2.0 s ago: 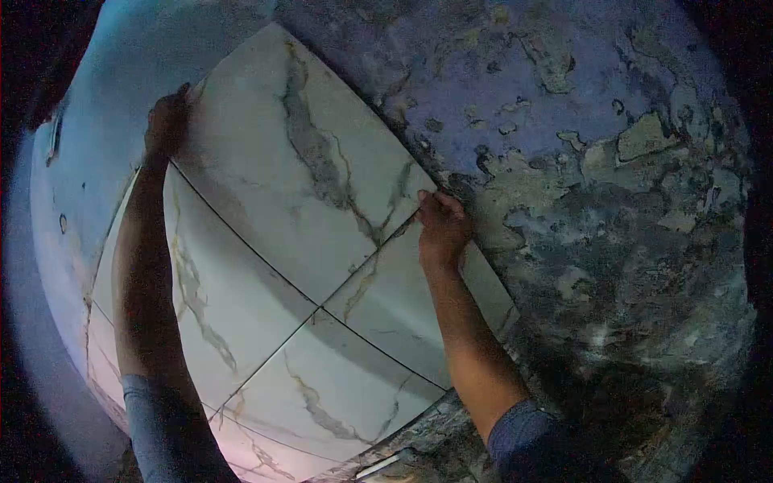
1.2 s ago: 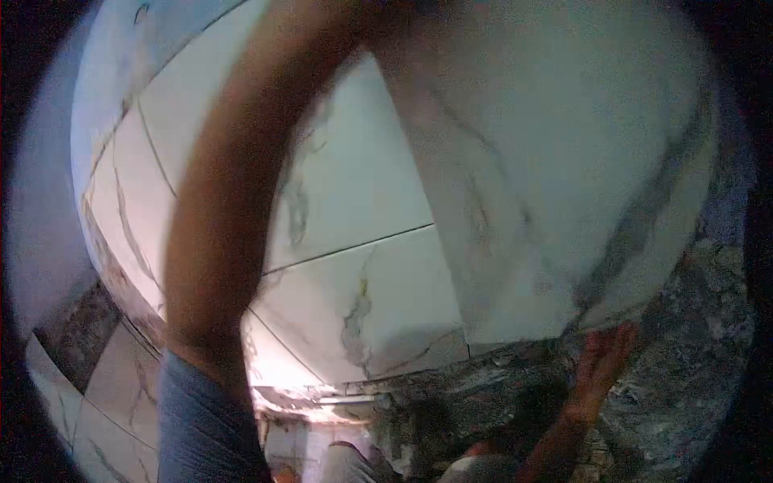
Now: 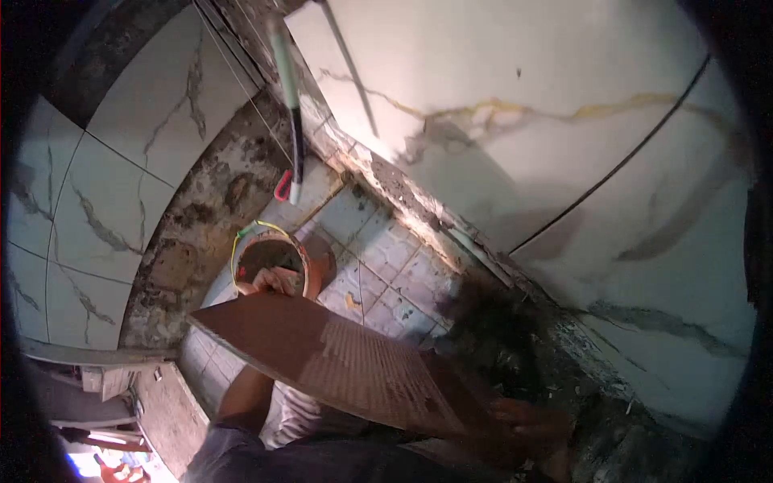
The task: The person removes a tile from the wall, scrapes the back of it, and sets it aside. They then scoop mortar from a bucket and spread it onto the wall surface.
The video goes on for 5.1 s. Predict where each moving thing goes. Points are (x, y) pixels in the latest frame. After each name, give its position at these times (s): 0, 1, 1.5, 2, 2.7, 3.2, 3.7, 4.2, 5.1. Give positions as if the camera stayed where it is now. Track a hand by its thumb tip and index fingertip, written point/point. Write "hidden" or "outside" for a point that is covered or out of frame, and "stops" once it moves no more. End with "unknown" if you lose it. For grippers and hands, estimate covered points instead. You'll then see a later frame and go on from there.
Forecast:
white marble-pattern tile with brown ribbed back: (356, 366) (409, 337) (342, 317) (384, 337) (393, 355) (415, 352) (392, 316) (394, 351) (369, 360)
left hand: (255, 280)/(284, 284) (368, 286)/(371, 299) (340, 304)/(364, 315) (353, 324)/(363, 330) (347, 360)/(362, 364) (314, 290)/(328, 268) (289, 299)/(308, 282) (291, 348)/(310, 341) (297, 380)/(316, 347)
right hand: (523, 439)/(510, 425) (455, 389)/(476, 374) (315, 377)/(337, 358) (338, 374)/(332, 358) (428, 389)/(440, 392) (408, 362)/(411, 362) (416, 391)/(396, 382) (452, 363)/(418, 354) (427, 358)/(427, 363)

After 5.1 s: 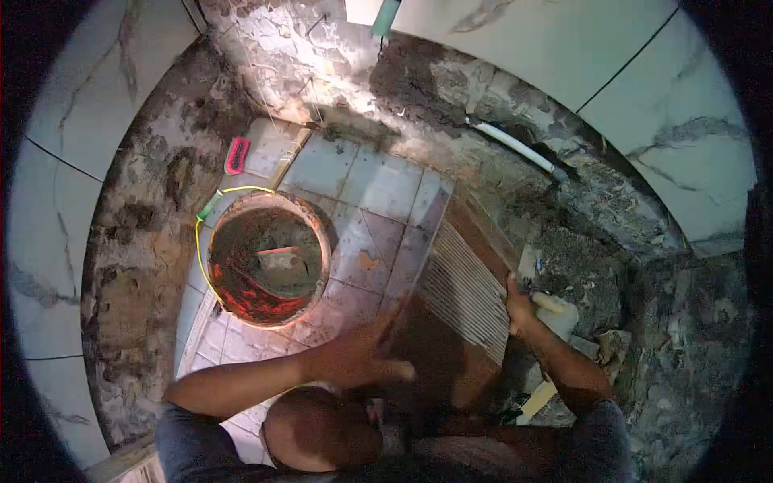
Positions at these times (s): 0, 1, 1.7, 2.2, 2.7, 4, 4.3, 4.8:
white marble-pattern tile with brown ribbed back: (457, 302) (424, 258) (392, 270) (323, 254) stops
orange bucket with yellow handle: (268, 260) (268, 260) (268, 260) (268, 260) (268, 260) (277, 253) (276, 260) (292, 261)
small square scraper with red grip: (281, 266) (281, 266) (281, 266) (284, 265) (222, 262) hidden (235, 362) (235, 362)
pointed metal trowel with pale handle: hidden hidden hidden (503, 280) (506, 279) (281, 205) (260, 266) (258, 276)
left hand: (415, 367)/(415, 301) (369, 325)/(363, 302) (363, 327)/(357, 322) (278, 254)/(272, 248) (199, 281)/(197, 272) (212, 242)/(230, 235) (211, 242)/(230, 234) (235, 227)/(249, 231)
right hand: (509, 272)/(497, 286) (455, 247)/(470, 254) (459, 246)/(476, 245) (539, 292)/(545, 278) (532, 302)/(540, 295) (300, 257)/(300, 246) (307, 301)/(305, 294) (282, 315)/(290, 303)

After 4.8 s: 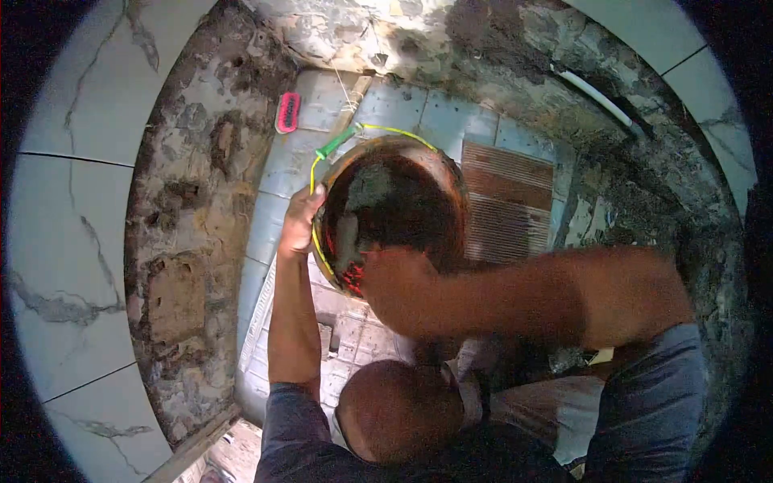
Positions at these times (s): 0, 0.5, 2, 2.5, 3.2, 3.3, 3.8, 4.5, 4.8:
orange bucket with yellow handle: (386, 220) (398, 226) (383, 235) (371, 232) (370, 227) (367, 225) (367, 226) (362, 220) (357, 221)
pointed metal trowel with pale handle: (348, 242) (370, 242) (409, 226) (415, 242) (421, 184) (386, 171) (410, 174) (380, 188) (339, 216)
left hand: (318, 188)/(332, 191) (349, 201)/(357, 183) (330, 239)/(330, 213) (312, 231)/(308, 212) (303, 216)/(306, 200) (303, 210)/(308, 197) (288, 209)/(303, 213) (258, 196)/(291, 193) (224, 205)/(292, 182)
right hand: (389, 286)/(396, 270) (409, 284)/(407, 266) (422, 270)/(426, 261) (440, 294)/(432, 282) (448, 243)/(441, 236) (423, 228)/(413, 225) (444, 243)/(439, 239) (442, 250)/(440, 246) (384, 264)/(393, 257)

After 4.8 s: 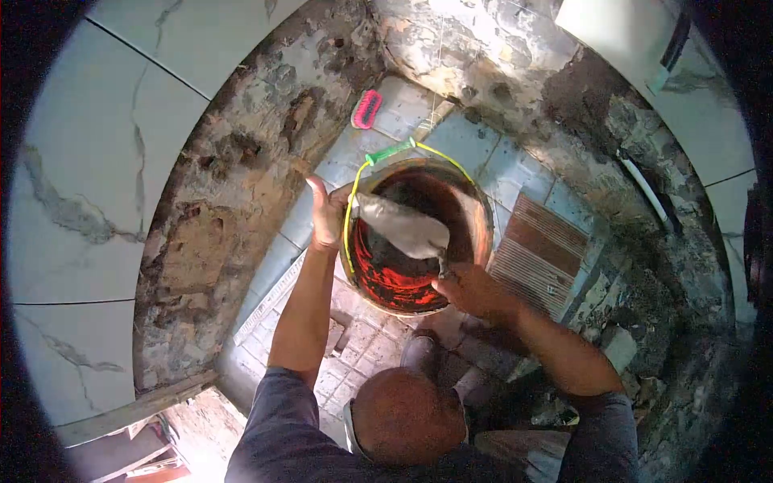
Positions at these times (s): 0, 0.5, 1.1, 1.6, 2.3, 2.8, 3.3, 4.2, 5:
orange bucket with yellow handle: (418, 237) (418, 235) (432, 239) (443, 246) (439, 243) (444, 219) (445, 220) (429, 236) (421, 247)
pointed metal trowel with pale handle: (405, 227) (424, 255) (448, 234) (442, 260) (500, 209) (501, 212) (481, 240) (428, 267) (402, 284)
left hand: (305, 177)/(377, 180) (323, 186)/(377, 181) (402, 200)/(410, 189) (407, 226)/(418, 204) (397, 232)/(407, 212) (443, 210)/(451, 183) (435, 216)/(442, 188) (383, 236)/(380, 210) (372, 254)/(366, 231)
right hand: (440, 284)/(445, 280) (472, 305)/(475, 290) (480, 280)/(483, 277) (462, 306)/(466, 297) (525, 257)/(534, 241) (529, 250)/(531, 236) (514, 272)/(518, 270) (442, 303)/(446, 295) (424, 326)/(421, 328)

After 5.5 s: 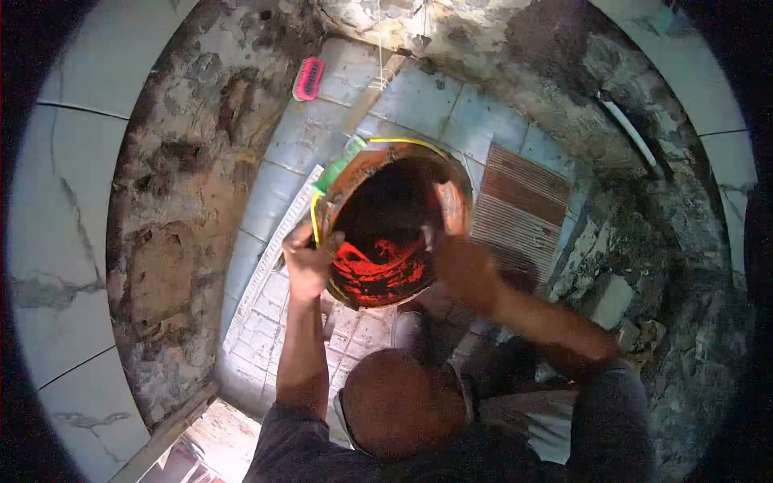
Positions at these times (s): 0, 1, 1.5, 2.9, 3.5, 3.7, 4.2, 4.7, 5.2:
orange bucket with yellow handle: (393, 225) (392, 233) (392, 227) (393, 233) (400, 229) (390, 234) (384, 231) (376, 222) (391, 231)
pointed metal trowel with pale handle: (411, 225) (428, 242) (386, 231) (425, 234) (448, 217) (408, 264) (377, 231) (385, 229) (419, 252)
left hand: (338, 237)/(333, 213) (350, 245)/(342, 219) (337, 243)/(327, 222) (349, 255)/(342, 233) (367, 257)/(362, 237) (339, 260)/(333, 242) (325, 258)/(321, 237) (320, 239)/(315, 217) (346, 252)/(342, 234)
right hand: (439, 268)/(449, 248) (447, 283)/(436, 286) (403, 280)/(401, 272) (455, 269)/(452, 254) (468, 260)/(467, 260) (425, 293)/(419, 297) (402, 295)/(403, 277) (438, 273)/(441, 255) (435, 279)/(439, 267)

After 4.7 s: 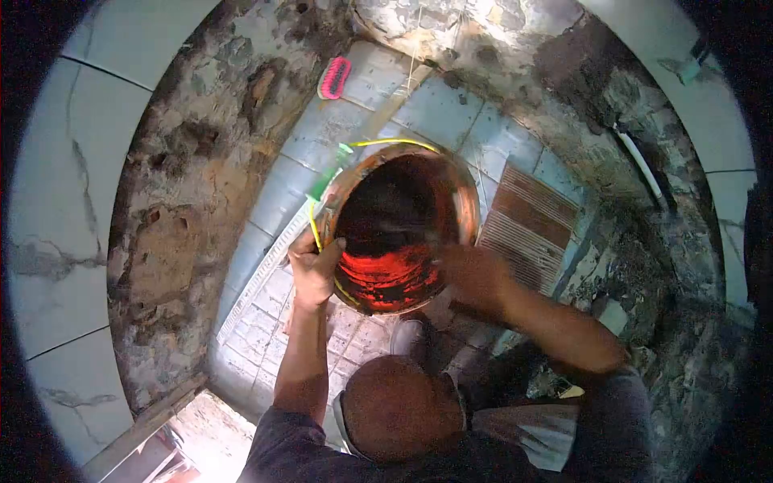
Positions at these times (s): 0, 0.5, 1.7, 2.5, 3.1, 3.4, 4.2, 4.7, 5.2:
orange bucket with yellow handle: (399, 228) (411, 239) (411, 240) (410, 244) (408, 238) (401, 234) (415, 222) (420, 225) (420, 240)
pointed metal trowel with pale handle: (405, 235) (431, 262) (443, 255) (425, 261) (447, 229) (399, 259) (537, 271) (525, 241) (456, 236)
left hand: (340, 239)/(337, 217) (365, 255)/(363, 236) (379, 268)/(375, 250) (366, 262)/(367, 258) (364, 256)/(359, 240) (346, 253)/(340, 237) (347, 233)/(341, 212) (353, 236)/(346, 218) (371, 257)/(361, 239)
right hand: (452, 284)/(456, 267) (444, 290)/(448, 278) (452, 276)/(452, 284) (457, 288)/(460, 270) (463, 284)/(464, 272) (422, 305)/(427, 301) (504, 343)/(504, 343) (494, 288)/(500, 294) (471, 283)/(477, 273)

